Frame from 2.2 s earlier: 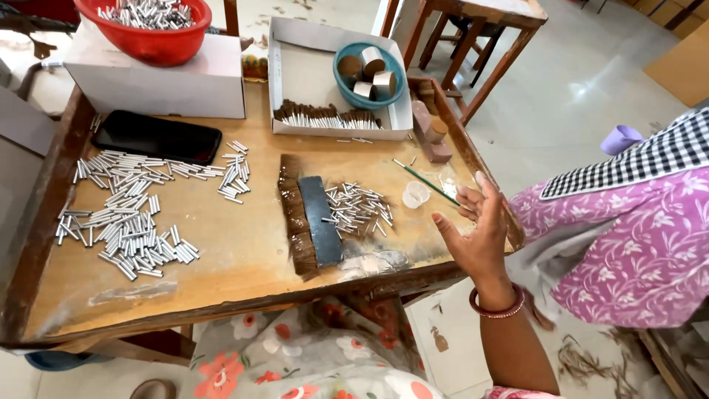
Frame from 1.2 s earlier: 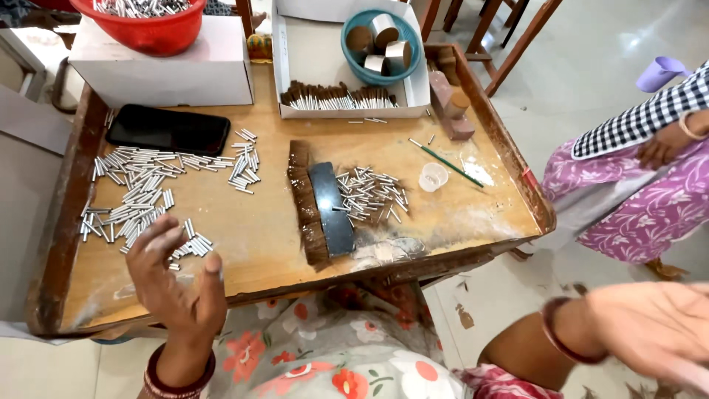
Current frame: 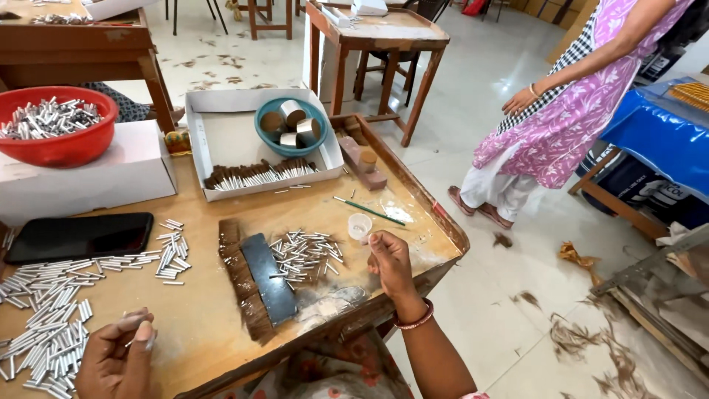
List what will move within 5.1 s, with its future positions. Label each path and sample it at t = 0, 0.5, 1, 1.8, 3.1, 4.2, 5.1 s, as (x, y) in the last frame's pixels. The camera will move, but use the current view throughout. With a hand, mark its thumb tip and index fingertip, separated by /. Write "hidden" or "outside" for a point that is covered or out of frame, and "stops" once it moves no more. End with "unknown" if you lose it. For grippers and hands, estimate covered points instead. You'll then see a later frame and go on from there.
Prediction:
right hand: (375, 237)/(365, 247) (377, 236)/(368, 245) (380, 235)/(371, 243) (366, 237)/(359, 244) (361, 245)/(359, 246) (250, 357)/(233, 324) (245, 333)/(248, 326)

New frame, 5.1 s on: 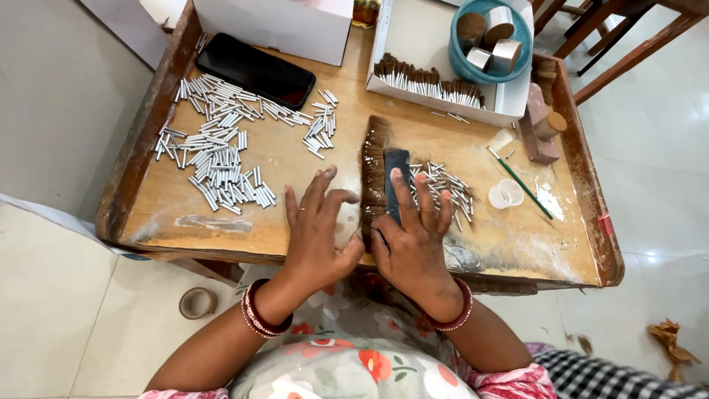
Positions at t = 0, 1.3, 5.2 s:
small tuft of brown bristles: hidden (406, 255) (408, 203)
left hand: (356, 232)/(349, 194) (405, 251)/(397, 255) (143, 159)/(36, 72)
right hand: (374, 231)/(379, 226) (416, 251)/(412, 245) (457, 214)/(454, 217)

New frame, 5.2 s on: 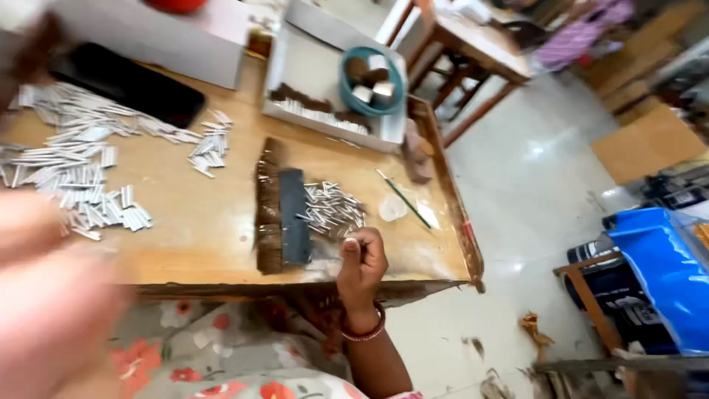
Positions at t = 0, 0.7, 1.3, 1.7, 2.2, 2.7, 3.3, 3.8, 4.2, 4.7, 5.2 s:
small silver metal tube: hidden hidden (370, 268) (366, 273) (364, 282) (367, 291) (365, 290) (360, 281) hidden hidden hidden
small tuft of brown bristles: (359, 243) (418, 262) (381, 274) (375, 278) (372, 286) (375, 295) hidden hidden hidden hidden hidden
left hand: (120, 192)/(44, 129) (284, 193)/(285, 188) (360, 262)/(365, 264) (352, 265)/(358, 266) (354, 282)/(359, 279) (353, 287)/(358, 288) (355, 287)/(360, 290) (349, 282)/(356, 283) (329, 283)/(322, 212) (279, 255)/(256, 211) (325, 280)/(322, 261)
right hand: (402, 251)/(401, 255) (408, 258)/(408, 258) (391, 279)/(387, 276) (380, 280)/(381, 276) (365, 293)/(378, 285) (369, 295)/(383, 290) (363, 293)/(376, 289) (369, 278)/(374, 280) (363, 272)/(368, 253) (337, 284)/(341, 276) (335, 271)/(339, 262)

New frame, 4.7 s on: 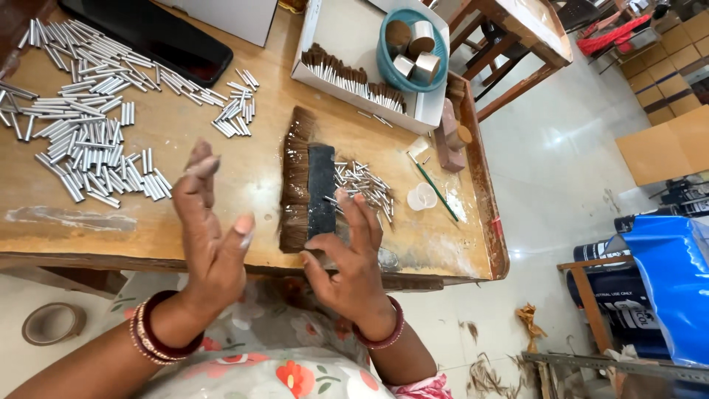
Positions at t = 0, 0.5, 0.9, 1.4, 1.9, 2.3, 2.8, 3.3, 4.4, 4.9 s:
small silver metal tube: hidden hidden hidden hidden hidden hidden hidden hidden (344, 237) (350, 250)
small tuft of brown bristles: hidden hidden (342, 255) (327, 259) (314, 240) (350, 241) (363, 241) (363, 236) (355, 244) (362, 257)
left hand: (247, 219)/(216, 162) (293, 246)/(291, 224) (298, 248)/(292, 226) (324, 259)/(314, 262) (307, 242)/(299, 251) (231, 151)/(222, 144) (121, 88)/(119, 75) (116, 76)/(113, 58) (329, 229)/(334, 229) (334, 247)/(341, 238)
right hand: (309, 251)/(314, 243) (305, 236)/(309, 226) (334, 245)/(340, 238) (340, 257)/(332, 252) (313, 249)/(318, 234) (345, 242)/(346, 238) (360, 234)/(361, 233) (360, 231)/(362, 232) (364, 248)/(361, 242) (357, 264)/(380, 256)

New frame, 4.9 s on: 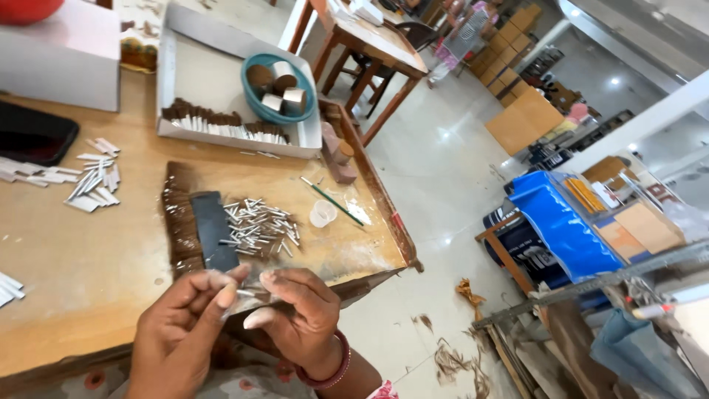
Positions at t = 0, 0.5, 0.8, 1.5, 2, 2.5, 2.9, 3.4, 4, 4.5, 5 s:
small tuft of brown bristles: hidden hidden hidden hidden hidden hidden hidden hidden (246, 299) (229, 297) (248, 289)
left hand: (231, 297)/(237, 286) (226, 303)/(228, 298) (223, 306)/(225, 297) (151, 263)/(116, 238) (163, 249)/(147, 227) (234, 297)/(192, 233) (143, 284)/(106, 246) (200, 305)/(192, 289) (228, 299)/(220, 306) (212, 304)/(210, 311) (212, 293)/(203, 287)
right hand: (251, 306)/(271, 289) (267, 304)/(273, 296) (264, 300)/(270, 294) (259, 252)/(290, 208) (266, 313)/(262, 271) (233, 297)/(233, 278) (202, 305)/(202, 298) (209, 292)/(211, 282) (248, 295)/(252, 287) (236, 321)/(239, 284) (241, 289)/(243, 286)

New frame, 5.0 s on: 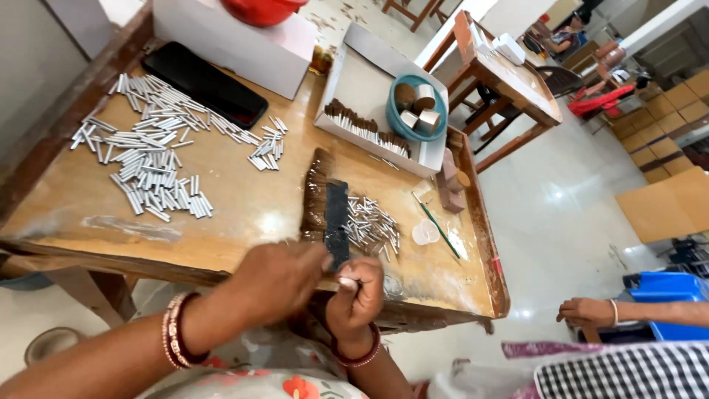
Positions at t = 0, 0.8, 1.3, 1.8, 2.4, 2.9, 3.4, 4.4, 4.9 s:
small silver metal tube: hidden (346, 264) (350, 275) (352, 280) (353, 294) hidden hidden hidden hidden
small tuft of brown bristles: (348, 279) (364, 276) (360, 281) (359, 284) hidden hidden hidden hidden hidden
small tuft of brown bristles: hidden hidden hidden hidden hidden hidden hidden (332, 267) (340, 282)
left hand: (318, 270)/(313, 263) (344, 264)/(344, 263) (337, 266)/(340, 269) (340, 283)/(345, 281) (339, 288)/(344, 290) (320, 270)/(313, 230) (326, 272)/(314, 220) (299, 273)/(298, 262) (333, 281)/(326, 283)
right hand: (344, 277)/(343, 275) (364, 283)/(360, 278) (364, 285)/(363, 280) (349, 292)/(362, 286) (350, 295)/(360, 291) (371, 255)/(377, 249) (334, 275)/(339, 262) (322, 263)/(324, 258) (341, 281)/(344, 267)

